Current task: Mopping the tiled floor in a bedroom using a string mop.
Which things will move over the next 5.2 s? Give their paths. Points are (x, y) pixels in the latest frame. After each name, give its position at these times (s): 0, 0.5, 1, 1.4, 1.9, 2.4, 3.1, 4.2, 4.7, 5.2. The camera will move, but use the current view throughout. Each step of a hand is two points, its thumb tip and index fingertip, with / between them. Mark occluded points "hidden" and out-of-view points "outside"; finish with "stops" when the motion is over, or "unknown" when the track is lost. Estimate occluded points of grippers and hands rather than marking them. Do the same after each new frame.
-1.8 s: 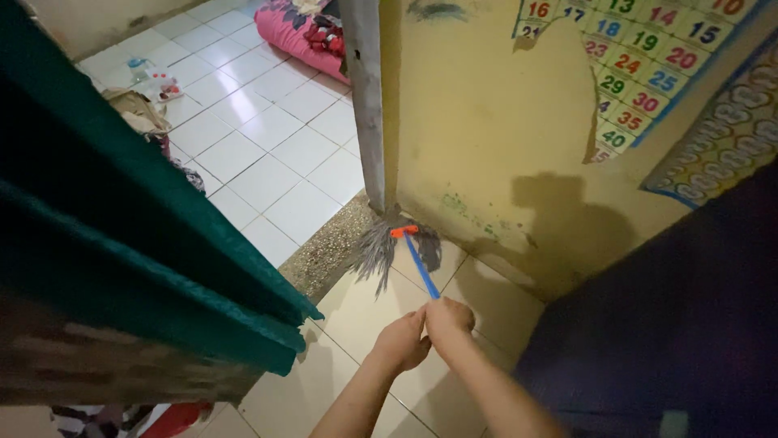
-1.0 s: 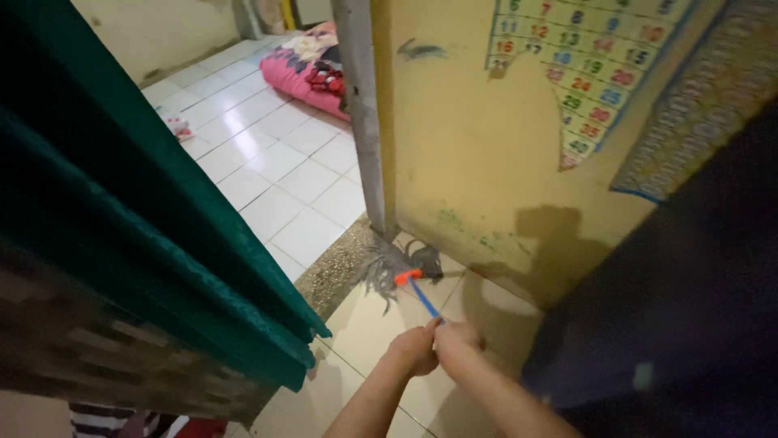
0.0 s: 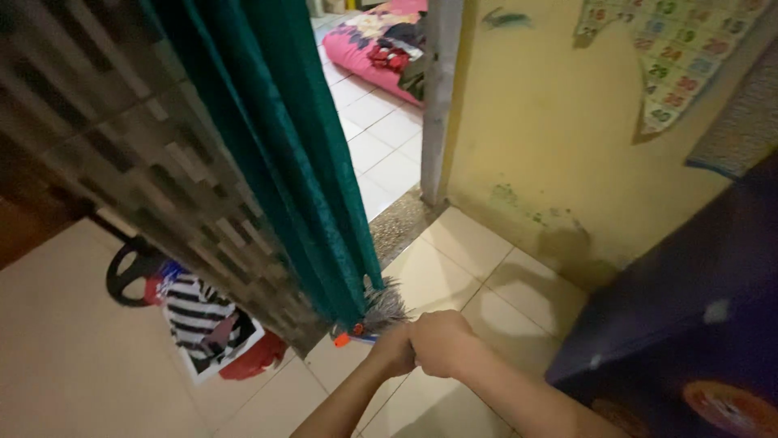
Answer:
grey string mop with blue handle: (355, 335) (384, 285) (433, 268) (559, 243) (577, 277) (431, 335) outside (555, 359) (456, 385) (281, 372)
left hand: (419, 355)/(418, 348) (427, 308)/(425, 300) (498, 292)/(482, 280) (577, 283)/(581, 279) (592, 320)/(602, 296) (437, 349)/(440, 318) (374, 431)/(358, 431) (623, 392)/(604, 368) (545, 407)/(536, 395) outside/(346, 429)
right hand: (428, 359)/(425, 349) (415, 299)/(419, 290) (512, 260)/(515, 257) (570, 272)/(576, 272) (586, 297)/(579, 291) (423, 349)/(414, 347) (344, 414)/(353, 431) (653, 391)/(638, 387) (561, 422)/(556, 411) outside

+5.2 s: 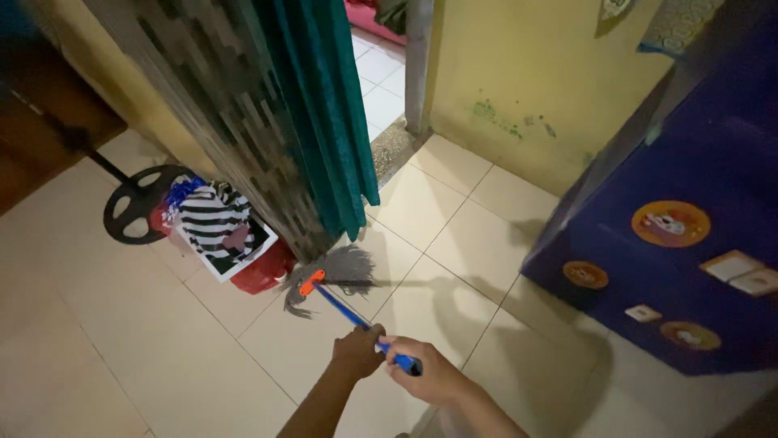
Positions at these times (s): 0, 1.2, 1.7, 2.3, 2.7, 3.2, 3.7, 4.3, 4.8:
grey string mop with blue handle: (315, 285) (666, 376) (556, 364) (323, 306) (338, 303) (498, 355) outside outside (520, 377)
left hand: (386, 357)/(380, 336) outside/(710, 431) (652, 434)/(624, 423) (402, 385)/(390, 362) (383, 390)/(378, 336) outside outside outside (537, 431)/(529, 415)
right hand: (390, 369)/(395, 366) outside outside (393, 408)/(393, 404) (371, 404)/(380, 401) outside outside outside (555, 421)/(545, 423)

